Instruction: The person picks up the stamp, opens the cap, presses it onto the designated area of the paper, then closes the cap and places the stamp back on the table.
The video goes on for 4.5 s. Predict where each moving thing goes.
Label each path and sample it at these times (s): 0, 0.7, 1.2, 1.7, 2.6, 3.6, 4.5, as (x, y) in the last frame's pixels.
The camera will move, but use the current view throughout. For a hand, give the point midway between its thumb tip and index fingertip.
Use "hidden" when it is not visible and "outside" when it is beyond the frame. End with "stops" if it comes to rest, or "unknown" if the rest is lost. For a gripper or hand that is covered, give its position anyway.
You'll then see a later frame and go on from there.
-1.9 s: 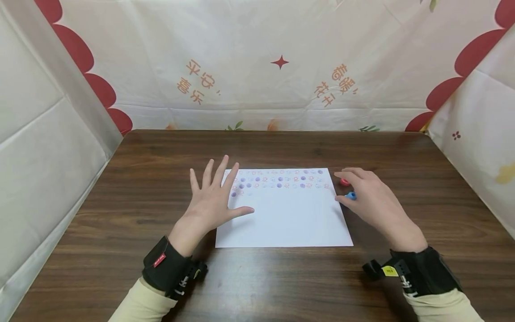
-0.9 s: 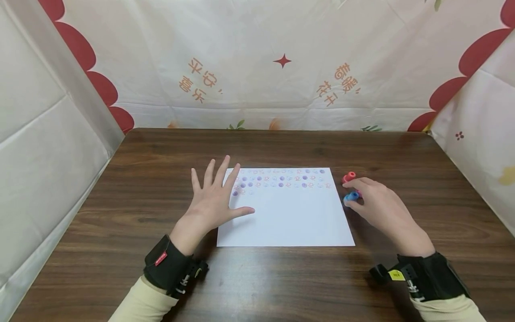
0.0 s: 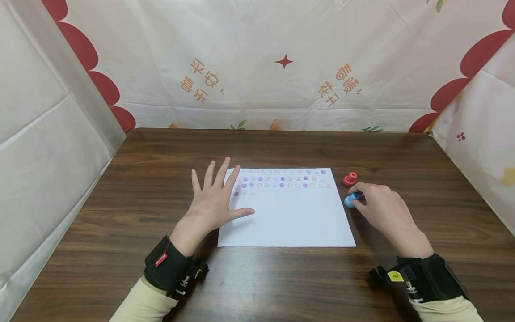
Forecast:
blue stamp: (352, 199) (350, 197) (345, 193) (332, 191) (307, 188) (284, 188) (271, 190)
blue stamp cap: (348, 204) (346, 201) (341, 197) (327, 194) (302, 191) (276, 188) (263, 191)
right hand: (358, 201) (357, 198) (353, 194) (340, 190) (315, 188) (294, 189) (282, 192)

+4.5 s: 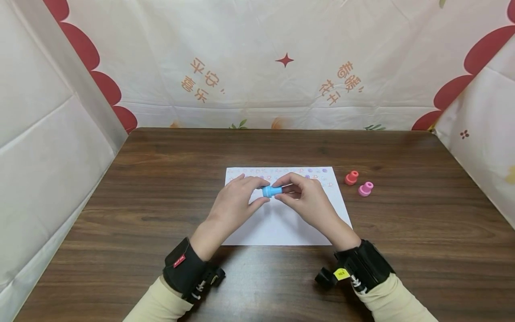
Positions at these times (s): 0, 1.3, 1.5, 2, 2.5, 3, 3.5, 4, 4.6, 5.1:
blue stamp: (273, 191) (297, 184) (296, 183) (291, 181) (281, 181) (271, 182) (264, 185) (261, 187) stops
blue stamp cap: (265, 191) (246, 186) (244, 186) (242, 186) (240, 186) stops
left hand: (276, 193) (256, 188) (255, 187) (253, 187) (252, 188) stops
right hand: (283, 192) (309, 185) (308, 184) (302, 180) (290, 178) (277, 179) (269, 181) (267, 182) stops

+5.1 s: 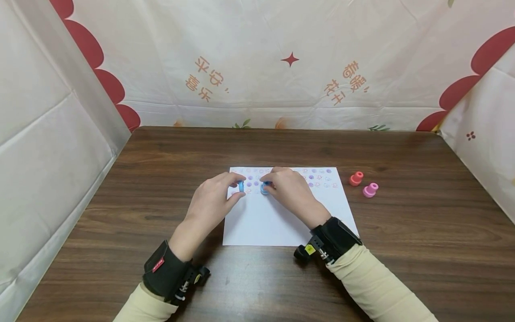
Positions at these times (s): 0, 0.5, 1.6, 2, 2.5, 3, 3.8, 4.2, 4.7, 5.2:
blue stamp: (265, 188) (265, 188) (265, 187) (265, 186) (264, 187) (264, 187) (264, 187) (268, 180) (278, 170) (286, 172)
right hand: (270, 185) (270, 186) (270, 186) (270, 186) (270, 186) (271, 185) (271, 186) (274, 178) (286, 170) (296, 174)

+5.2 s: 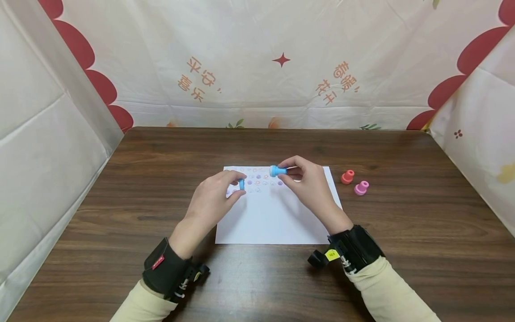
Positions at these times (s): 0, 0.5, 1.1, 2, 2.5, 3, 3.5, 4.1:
blue stamp: (278, 171) (280, 179) (275, 182) (268, 187) (267, 188) (267, 187) (266, 190) (263, 192)
blue stamp cap: (241, 184) (245, 185) (253, 185) (258, 187) (259, 188) (259, 188) (258, 191) (256, 193)
left hand: (253, 186) (256, 187) (265, 186) (270, 188) (270, 188) (271, 187) (271, 190) (271, 194)
right hand: (287, 172) (291, 180) (286, 182) (277, 187) (276, 188) (276, 187) (275, 190) (274, 193)

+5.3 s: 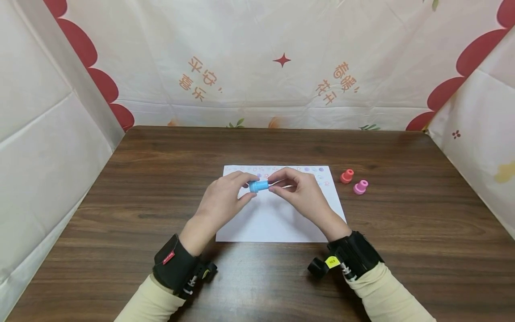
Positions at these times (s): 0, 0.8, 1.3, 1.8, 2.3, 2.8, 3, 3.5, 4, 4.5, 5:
blue stamp: (260, 186) (251, 180) (238, 177) (222, 171) (202, 168) (187, 165) (180, 164) (171, 171) (172, 182) (172, 189) (172, 194)
blue stamp cap: (252, 187) (243, 182) (233, 180) (218, 176) (200, 173) (185, 172) (179, 171) (171, 176) (172, 187) (173, 194) (174, 200)
left hand: (265, 188) (256, 184) (244, 180) (230, 176) (211, 171) (195, 170) (189, 170) (179, 175) (180, 185) (182, 191) (183, 197)
right hand: (278, 185) (293, 179) (309, 175) (328, 171) (347, 170) (361, 171) (365, 171) (370, 174) (372, 177) stops

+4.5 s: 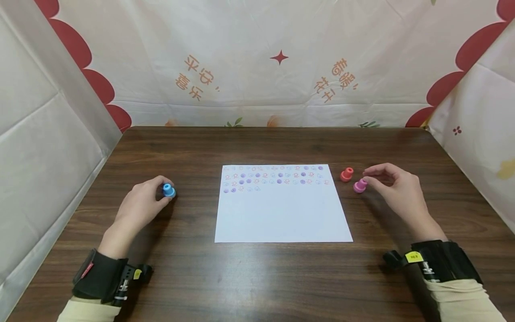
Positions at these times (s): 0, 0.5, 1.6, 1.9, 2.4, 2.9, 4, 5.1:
pink stamp: (360, 185) (360, 185) (361, 185) (361, 185) (362, 181) (363, 173) (318, 165) (287, 177)
left hand: (180, 192) (181, 198) (181, 199) (181, 198) (182, 195) (187, 185) (230, 175) (259, 186)
right hand: (372, 176) (374, 176) (371, 183) (371, 183) (373, 178) (373, 170) (330, 163) (299, 174)

